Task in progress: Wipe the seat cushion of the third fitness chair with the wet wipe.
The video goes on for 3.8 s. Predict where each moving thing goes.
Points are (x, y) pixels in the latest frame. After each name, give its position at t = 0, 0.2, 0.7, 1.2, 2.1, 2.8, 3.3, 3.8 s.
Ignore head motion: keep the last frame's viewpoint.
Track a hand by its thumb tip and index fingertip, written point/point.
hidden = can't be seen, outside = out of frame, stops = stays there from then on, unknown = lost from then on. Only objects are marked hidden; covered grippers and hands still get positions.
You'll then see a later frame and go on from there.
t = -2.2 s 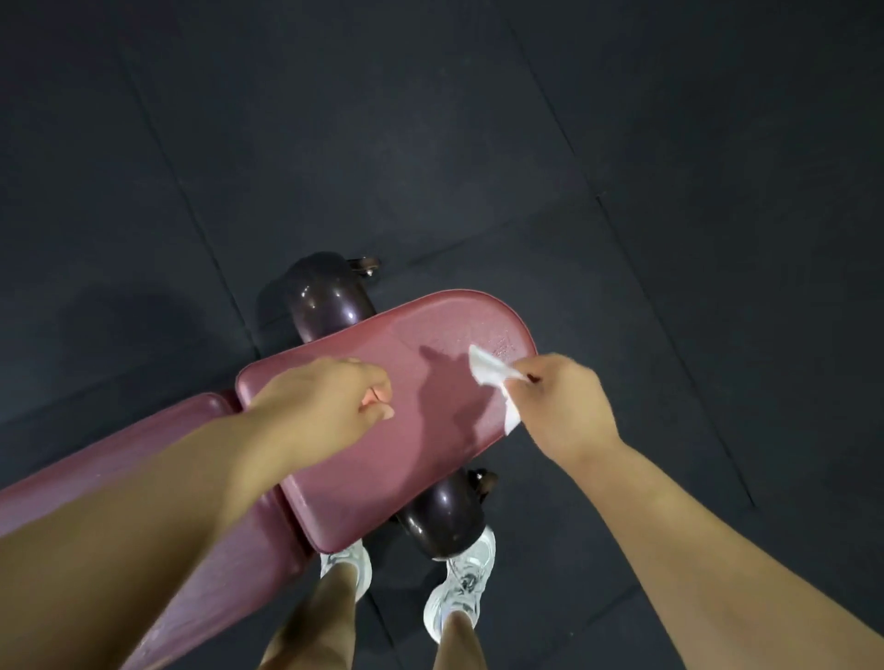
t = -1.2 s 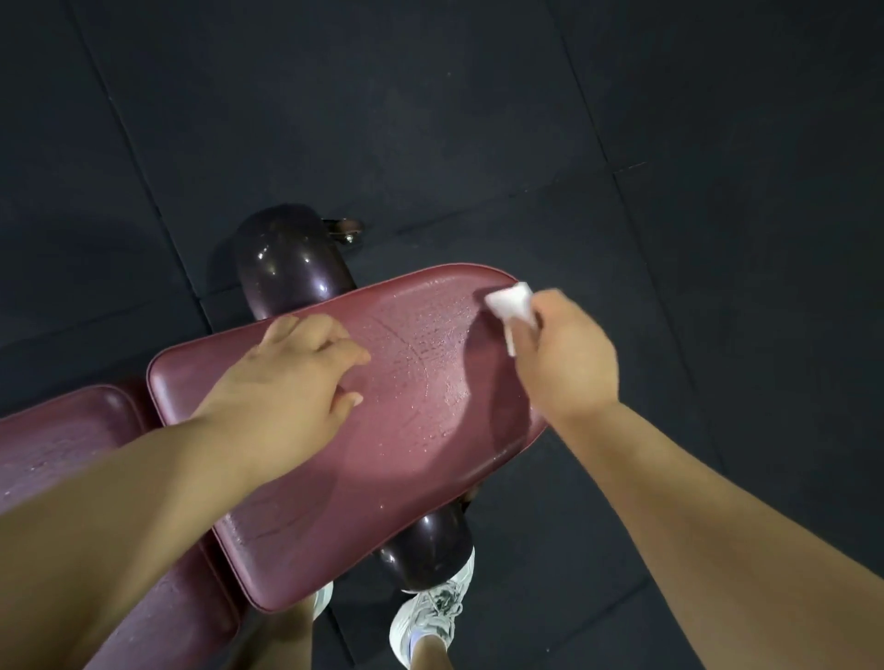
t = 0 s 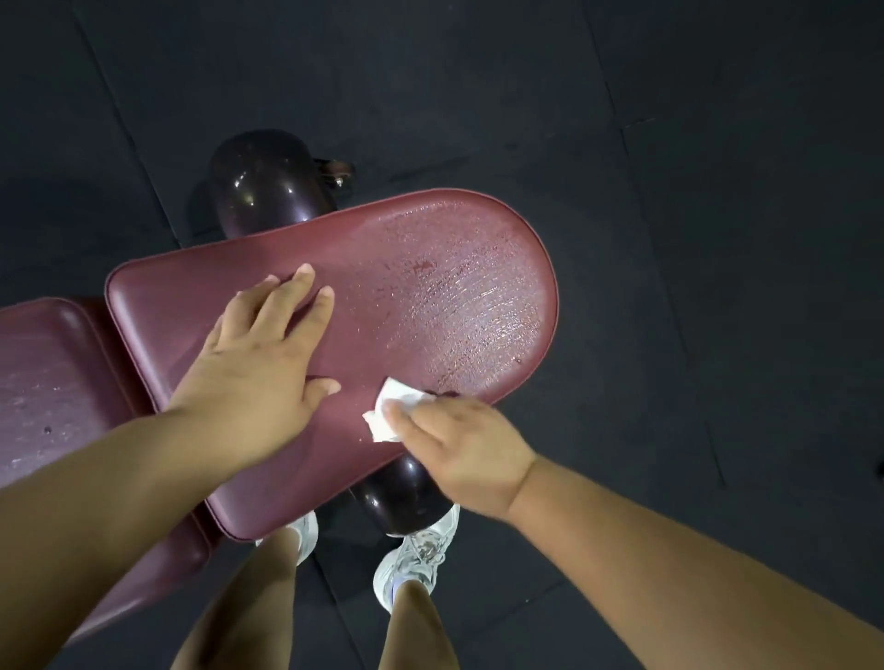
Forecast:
white wet wipe: (392, 409) (514, 328) (533, 331) (437, 349) (167, 438) (256, 238) (127, 346) outside
left hand: (345, 376)/(326, 276) (312, 397)/(293, 313) (286, 446)/(270, 362) (175, 444)/(173, 369) (78, 430)/(82, 348) (71, 395)/(54, 330) outside outside
right hand: (425, 424)/(395, 395) (516, 349)/(510, 312) (536, 351)/(535, 310) (440, 371)/(438, 334) (202, 462)/(188, 426) (265, 259)/(247, 227) (128, 360)/(126, 350) outside

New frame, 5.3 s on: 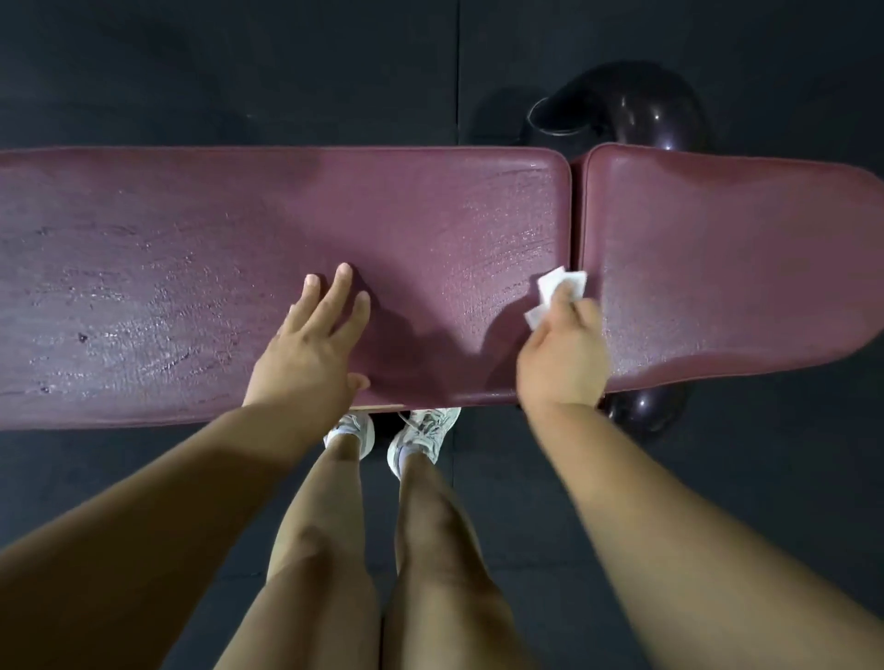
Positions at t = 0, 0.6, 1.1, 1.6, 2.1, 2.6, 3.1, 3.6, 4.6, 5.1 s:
white wet wipe: (557, 292) (462, 362) (385, 346) (453, 326) (475, 216) (458, 150) (378, 133) (146, 223) (55, 372) (128, 373)
left hand: (368, 377)/(365, 287) (367, 374)/(373, 284) (203, 359)/(207, 277) (199, 352)/(214, 275) (174, 314)/(155, 210) (170, 308)/(152, 204) (112, 283)/(104, 200) (30, 303)/(17, 196) (8, 305)/(13, 217) (17, 410)/(21, 325)
right hand: (549, 316)/(562, 270) (463, 389)/(470, 342) (380, 376)/(395, 331) (438, 354)/(472, 313) (463, 242)/(494, 196) (456, 172)/(462, 120) (388, 149)/(384, 104) (164, 242)/(162, 219) (88, 404)/(69, 358) (137, 419)/(134, 365)

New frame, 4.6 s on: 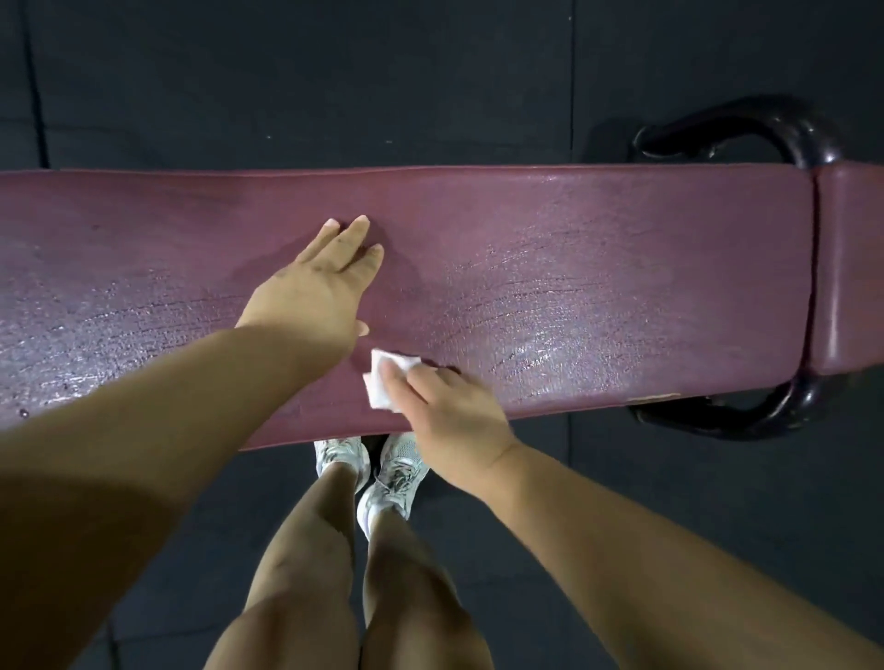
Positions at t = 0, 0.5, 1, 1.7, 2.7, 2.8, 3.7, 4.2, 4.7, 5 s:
white wet wipe: (389, 377) (448, 375) (540, 384) (275, 409) (422, 196) (270, 245) (350, 168) (203, 194) (229, 275) (111, 345)
left hand: (366, 313)/(376, 231) (359, 415)/(367, 332) (361, 408)/(373, 331) (207, 387)/(225, 309) (192, 341)/(190, 256) (189, 340)/(187, 254) (36, 335)/(8, 244) outside outside outside
right hand: (428, 405)/(396, 363) (459, 419)/(451, 368) (520, 414)/(547, 370) (300, 447)/(297, 399) (419, 236)/(440, 187) (293, 292)/(281, 246) (356, 196)/(360, 146) (223, 226)/(191, 162) (230, 307)/(235, 254) (114, 377)/(116, 323)

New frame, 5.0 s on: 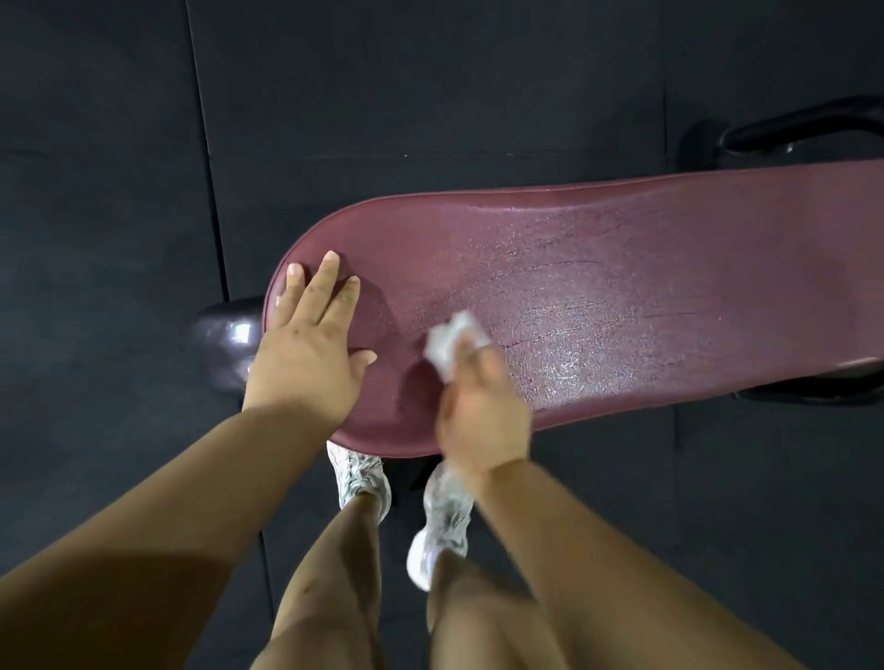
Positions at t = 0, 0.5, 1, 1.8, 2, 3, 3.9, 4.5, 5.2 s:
white wet wipe: (454, 341) (544, 383) (446, 382) (304, 343) (358, 221) (253, 409) (388, 433) (468, 446) (587, 415)
left hand: (373, 342)/(350, 267) (346, 422)/(308, 356) (287, 450)/(280, 402) (236, 441)/(233, 417) (231, 441)/(231, 415) (206, 477)/(201, 452) (333, 582)/(322, 567) (390, 588)/(374, 563) (452, 468)/(441, 442)
right hand: (465, 369)/(453, 323) (531, 415)/(557, 376) (436, 428)/(442, 381) (323, 337)/(301, 324) (386, 239)/(358, 188) (246, 405)/(259, 402) (398, 476)/(400, 466) (512, 439)/(516, 438) (613, 429)/(600, 416)

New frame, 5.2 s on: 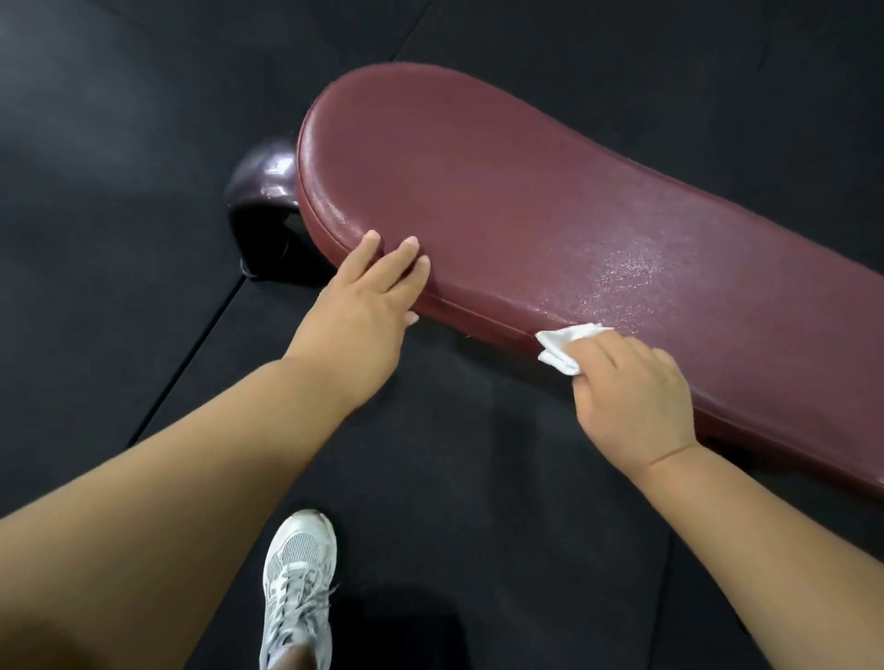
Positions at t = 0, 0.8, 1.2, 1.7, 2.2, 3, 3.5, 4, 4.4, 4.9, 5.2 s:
white wet wipe: (566, 347) (437, 309) (611, 392) (704, 416) (735, 441) (799, 469) outside outside outside outside outside
left hand: (397, 315)/(406, 258) (411, 296)/(419, 249) (489, 357)/(504, 313) (559, 380)/(595, 345) (565, 388)/(592, 343) (628, 425)/(671, 381) (786, 491)/(844, 448) (747, 486)/(800, 452) (862, 522)/outside outside outside
right hand: (591, 368)/(580, 363) (438, 331)/(435, 310) (617, 403)/(609, 403) (700, 437)/(712, 419) (734, 441)/(729, 428) (801, 481)/(797, 463) outside outside outside outside outside

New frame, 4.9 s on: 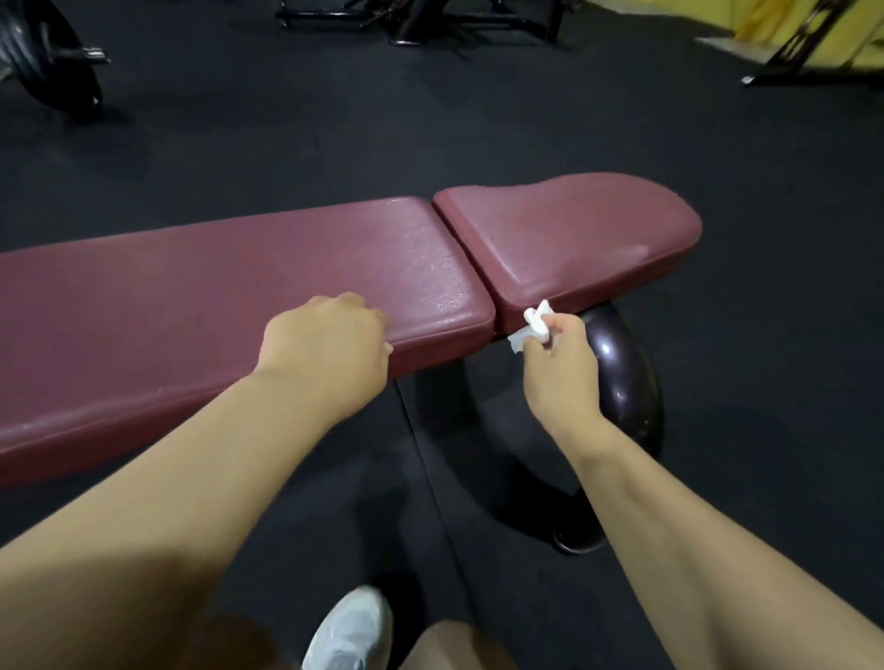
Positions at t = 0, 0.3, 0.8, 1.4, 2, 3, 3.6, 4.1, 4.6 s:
white wet wipe: (533, 325) (607, 297) (553, 305) (618, 284) (671, 266) (624, 176) (521, 179) (500, 198) (452, 193)
left hand: (391, 328)/(377, 330) (497, 292)/(503, 268) (517, 277)/(524, 254) (556, 255)/(565, 236) (600, 215)/(593, 214) (635, 195)/(625, 188) (510, 203)/(509, 195) (476, 194)/(474, 188) (376, 216)/(371, 208)
right hand: (538, 337)/(535, 320) (612, 299)/(604, 293) (560, 298)/(546, 301) (623, 270)/(619, 284) (681, 269)/(673, 260) (637, 172)/(617, 180) (542, 172)/(525, 186) (514, 185)/(502, 202) (475, 184)/(455, 202)

